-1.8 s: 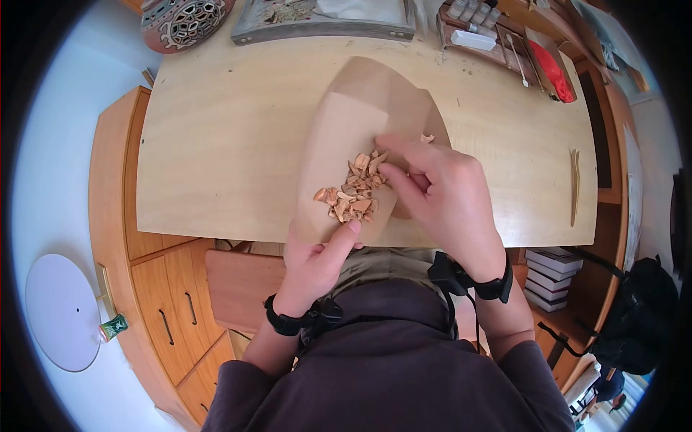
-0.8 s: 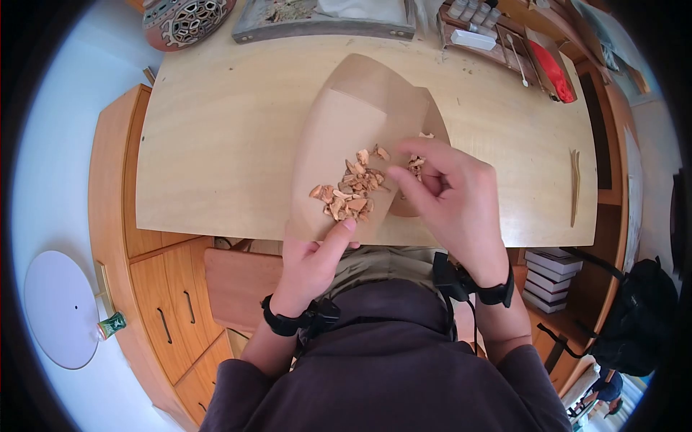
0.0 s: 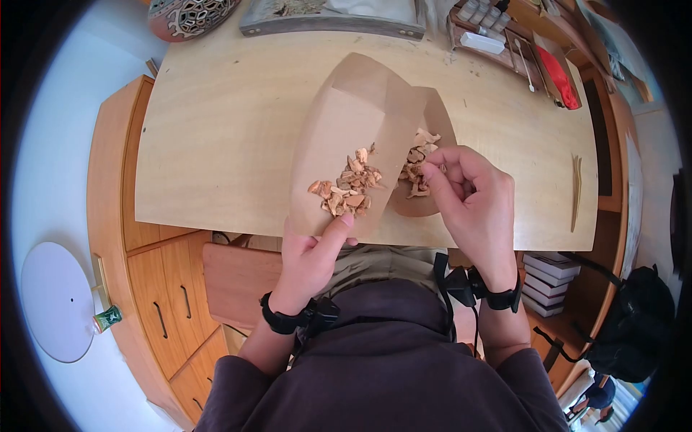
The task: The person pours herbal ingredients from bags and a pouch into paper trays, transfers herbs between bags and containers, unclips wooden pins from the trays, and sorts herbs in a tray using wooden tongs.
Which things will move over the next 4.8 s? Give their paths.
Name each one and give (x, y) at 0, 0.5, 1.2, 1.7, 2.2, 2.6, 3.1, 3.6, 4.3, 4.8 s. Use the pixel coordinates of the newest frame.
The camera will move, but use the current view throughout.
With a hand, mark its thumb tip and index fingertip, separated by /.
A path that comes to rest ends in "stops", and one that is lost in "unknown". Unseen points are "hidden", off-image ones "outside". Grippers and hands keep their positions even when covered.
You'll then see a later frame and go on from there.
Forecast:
brown paper tray with dried herb slices: (350, 145) (366, 151) (362, 146) (350, 142) (358, 145) (349, 142) (353, 144) stops
right hand: (429, 173)/(433, 168) (389, 165)/(392, 160) (388, 169)/(387, 154) (422, 166)/(429, 157) (379, 192)/(381, 175) (399, 185)/(406, 174) (388, 174)/(389, 162) (388, 187)/(393, 173) (400, 181)/(403, 169) (405, 175)/(407, 163)

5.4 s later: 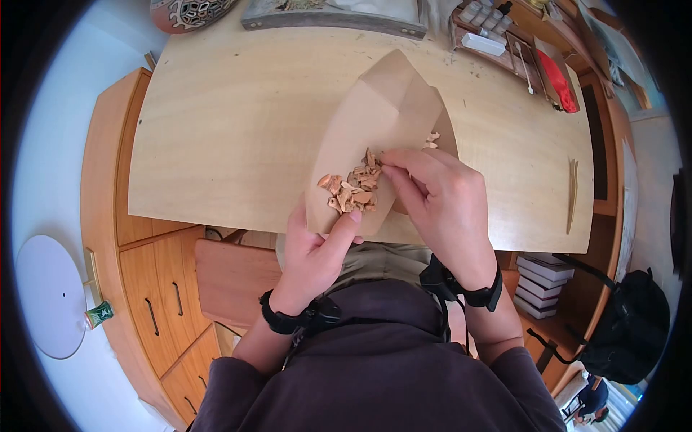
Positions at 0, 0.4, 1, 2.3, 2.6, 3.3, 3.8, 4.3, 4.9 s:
left hand: (355, 212)/(349, 186) (356, 209)/(350, 177) (358, 211)/(356, 191) (356, 210)/(354, 191) (355, 210)/(353, 187) (360, 217)/(356, 193) (360, 217)/(356, 194) (360, 213)/(358, 193) (363, 215)/(362, 197)
right hand: (395, 171)/(394, 160) (409, 172)/(412, 167) (389, 169)/(390, 152) (390, 179)/(387, 163) (405, 173)/(405, 161) (393, 180)/(389, 165) (399, 173)/(402, 163) (393, 199)/(395, 188) (381, 188)/(382, 179)

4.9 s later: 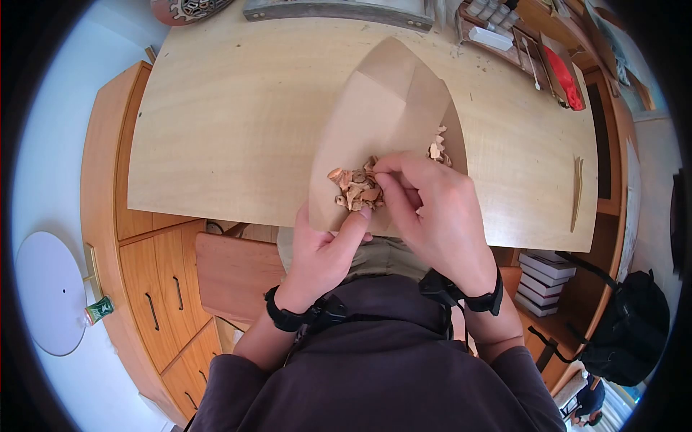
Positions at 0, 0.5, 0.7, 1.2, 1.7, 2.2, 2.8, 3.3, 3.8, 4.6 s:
brown paper tray with dried herb slices: (374, 133) (364, 129) (375, 129) (378, 133) (378, 130) (360, 127) (380, 133) stops
dried herb slice: hidden hidden hidden hidden hidden (360, 155) (375, 164) (389, 163) hidden hidden
right hand: (385, 180)/(386, 171) (447, 162)/(448, 151) (399, 183)/(400, 170) (405, 166)/(407, 157) (405, 171)/(406, 154) (425, 169)/(432, 161) (394, 174)/(388, 158) (405, 176)/(409, 167) (409, 173)/(414, 160) (429, 181)/(431, 165)

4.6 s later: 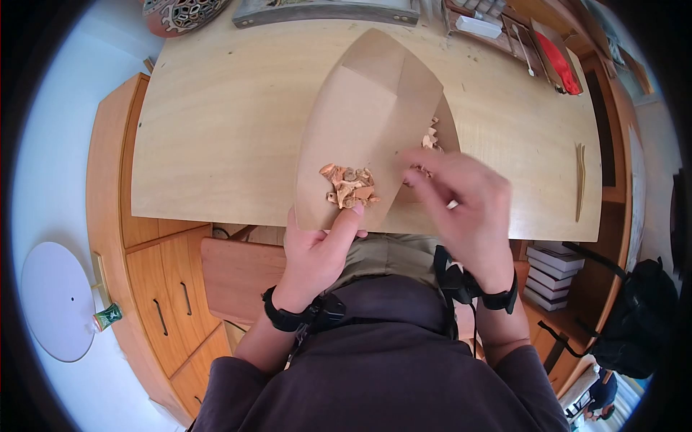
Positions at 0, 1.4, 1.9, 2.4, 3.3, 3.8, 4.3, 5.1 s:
dried herb slice: hidden (369, 172) (401, 160) hidden hidden hidden hidden hidden
right hand: (418, 172)/(419, 156) (386, 180)/(384, 165) (414, 163)/(417, 156) (388, 202)/(391, 188) (441, 163)/(447, 151) (390, 197)/(394, 189) (427, 172)/(429, 164) (487, 192)/(501, 135)

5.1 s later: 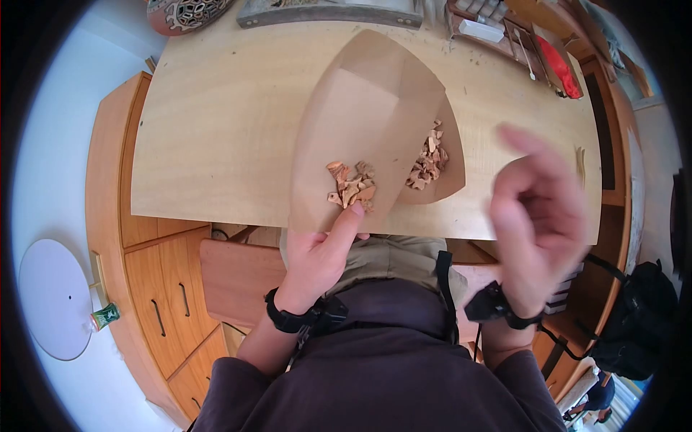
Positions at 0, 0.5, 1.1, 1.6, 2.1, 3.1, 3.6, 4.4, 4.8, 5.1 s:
brown paper tray with dried herb slices: (359, 129) (355, 129) (355, 129) (372, 134) (352, 133) (352, 133) (365, 136) (358, 133) (356, 132) (351, 132)
dried herb slice: hidden hidden hidden hidden (338, 168) (343, 167) (370, 179) hidden hidden hidden
right hand: (490, 191)/(503, 135) (607, 292)/(637, 160) (465, 223)/(487, 166) (390, 200)/(390, 189) (434, 169)/(437, 155) (424, 163)/(427, 141) (379, 190)/(382, 172) (376, 189)/(375, 174) (388, 174)/(387, 166) (433, 160)/(434, 146)

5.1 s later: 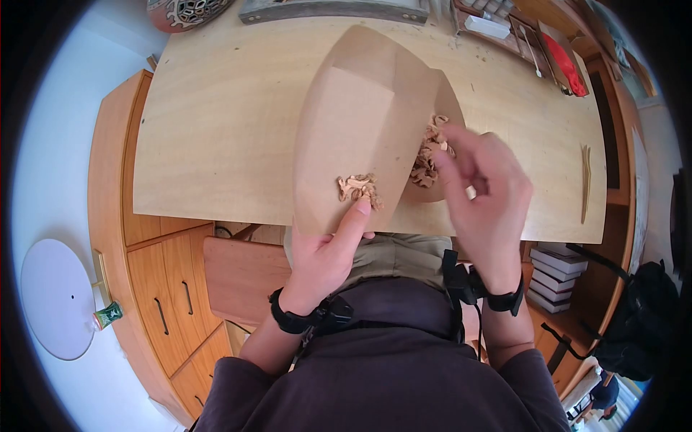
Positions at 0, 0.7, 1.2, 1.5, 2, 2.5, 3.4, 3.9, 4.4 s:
brown paper tray with dried herb slices: (358, 127) (373, 131) (368, 128) (379, 132) (380, 133) (382, 134) (374, 132) (362, 128) (370, 129)
left hand: (363, 205)/(364, 188) (370, 208)/(369, 189) (366, 206)/(366, 188) (372, 212)/(369, 188) (375, 211)/(373, 191) (376, 215)/(371, 190) (376, 215)/(375, 194) (366, 211)/(369, 197) (374, 214)/(374, 195)
right hand: (443, 157)/(444, 143) (385, 181)/(390, 176) (412, 173)/(410, 154) (381, 208)/(361, 185) (384, 209)/(370, 191) (382, 200)/(376, 189) (397, 175)/(398, 165) (458, 149)/(458, 137) (415, 176)/(412, 157)

